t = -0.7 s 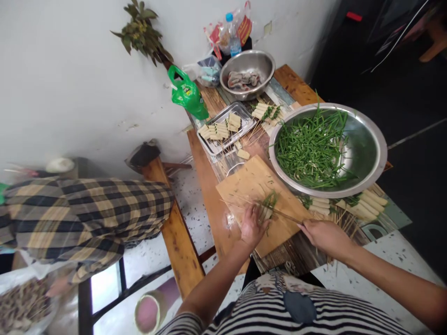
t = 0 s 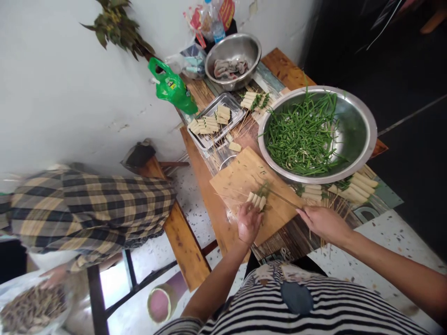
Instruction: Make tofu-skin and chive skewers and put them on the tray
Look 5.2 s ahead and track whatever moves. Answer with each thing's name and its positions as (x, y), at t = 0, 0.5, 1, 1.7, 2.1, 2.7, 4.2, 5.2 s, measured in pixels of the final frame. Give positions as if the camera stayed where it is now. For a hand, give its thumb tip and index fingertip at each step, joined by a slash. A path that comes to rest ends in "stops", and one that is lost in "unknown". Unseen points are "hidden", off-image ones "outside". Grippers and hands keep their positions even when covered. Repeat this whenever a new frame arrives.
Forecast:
cleaver with wooden handle: (281, 196) (276, 187) (265, 179) (263, 183) stops
skewer of tofu-skin chive rolls: (257, 199) (256, 204) (239, 205) (240, 208) (269, 212) (269, 164) (265, 170) (253, 162)
left hand: (260, 212)/(259, 208) (240, 206)/(246, 191) (237, 215)/(238, 212) (237, 229)/(240, 232) (257, 226)/(257, 231) (266, 174)/(255, 188) (277, 146)/(276, 160) (267, 163)/(267, 160)
right hand: (298, 211)/(307, 218) (287, 203)/(292, 199) (276, 198)/(278, 186) (295, 180)/(286, 179) (284, 210)/(279, 186) (276, 167)/(276, 164) (283, 174)/(285, 170) (275, 165)/(275, 163)

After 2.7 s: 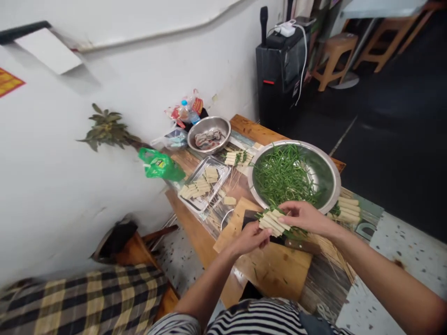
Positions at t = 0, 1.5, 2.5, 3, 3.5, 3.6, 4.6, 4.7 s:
skewer of tofu-skin chive rolls: (274, 222) (278, 227) (267, 222) (266, 216) (267, 221) (264, 222) (240, 202) (242, 202)
tofu-skin sheet: hidden hidden hidden hidden hidden (283, 209) (292, 191) (292, 191)
tofu-skin sheet: hidden hidden hidden hidden hidden (292, 216) (297, 189) (297, 189)
left hand: (274, 231)/(267, 245) (277, 209)/(277, 215) (270, 219)/(266, 212) (268, 210)/(266, 208) (270, 223)/(271, 215) (268, 224)/(269, 216) (244, 203)/(237, 189) (251, 203)/(245, 190)
right hand: (279, 221)/(277, 215) (291, 232)/(290, 225) (278, 220)/(277, 218) (270, 207)/(267, 201) (280, 215)/(277, 210) (283, 213)/(280, 209) (294, 182)/(293, 184) (294, 182)/(293, 183)

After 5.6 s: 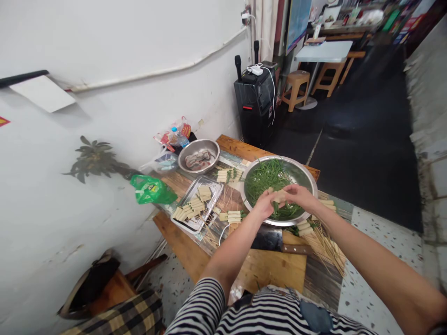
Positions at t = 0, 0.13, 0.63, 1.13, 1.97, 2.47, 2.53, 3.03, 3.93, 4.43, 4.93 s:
tofu-skin sheet: (277, 196) (278, 197) (274, 193) (272, 193) (261, 209) (254, 219) (253, 223) (266, 266) (268, 262) (266, 261) (278, 270)
tofu-skin sheet: (282, 196) (283, 197) (285, 195) (289, 196) (285, 209) (279, 219) (278, 226) (281, 237) (293, 179) (280, 188) (280, 188)
left hand: (280, 191)/(275, 192) (276, 188)/(273, 190) (274, 192)/(268, 185) (270, 190)/(268, 189) unknown
right hand: (280, 196)/(282, 192) (282, 197)/(282, 192) (286, 192)/(287, 192) (290, 193)/(291, 192) (290, 207)/(291, 204) (281, 216)/(283, 217) (279, 225)/(281, 226) (282, 231)/(283, 231) (297, 183)/(295, 181) (277, 205)/(276, 199) (279, 191)/(280, 195)

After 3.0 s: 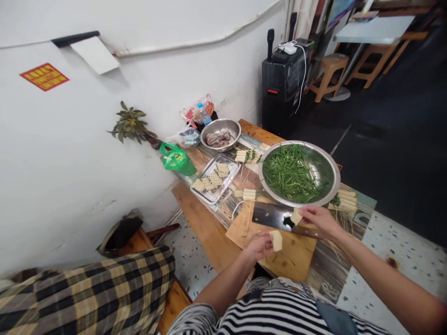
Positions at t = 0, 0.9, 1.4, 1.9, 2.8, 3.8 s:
tofu-skin sheet: (277, 241) (280, 237) (277, 237) (287, 248) (282, 246) (282, 246)
tofu-skin sheet: (296, 217) (317, 164) (301, 173) (301, 173) (301, 173) hidden
left hand: (276, 236)/(274, 236) (280, 230)/(278, 233) (278, 230)/(279, 234) (286, 254)/(286, 257) unknown
right hand: (299, 211)/(299, 212) (322, 168)/(319, 167) (294, 190)/(294, 184) (299, 177)/(298, 181) (295, 194)/(299, 192) (305, 182)/(310, 189)

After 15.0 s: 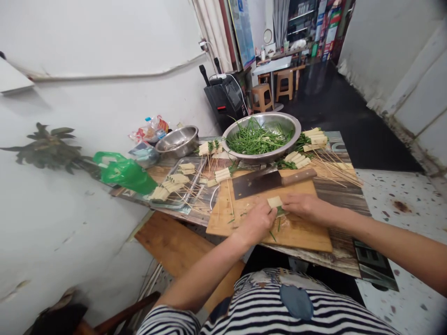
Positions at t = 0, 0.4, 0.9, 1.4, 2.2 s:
right hand: (287, 212)/(280, 214) (288, 215)/(280, 212) (283, 212)/(282, 215) (286, 207)/(280, 207) (286, 196)/(290, 203)

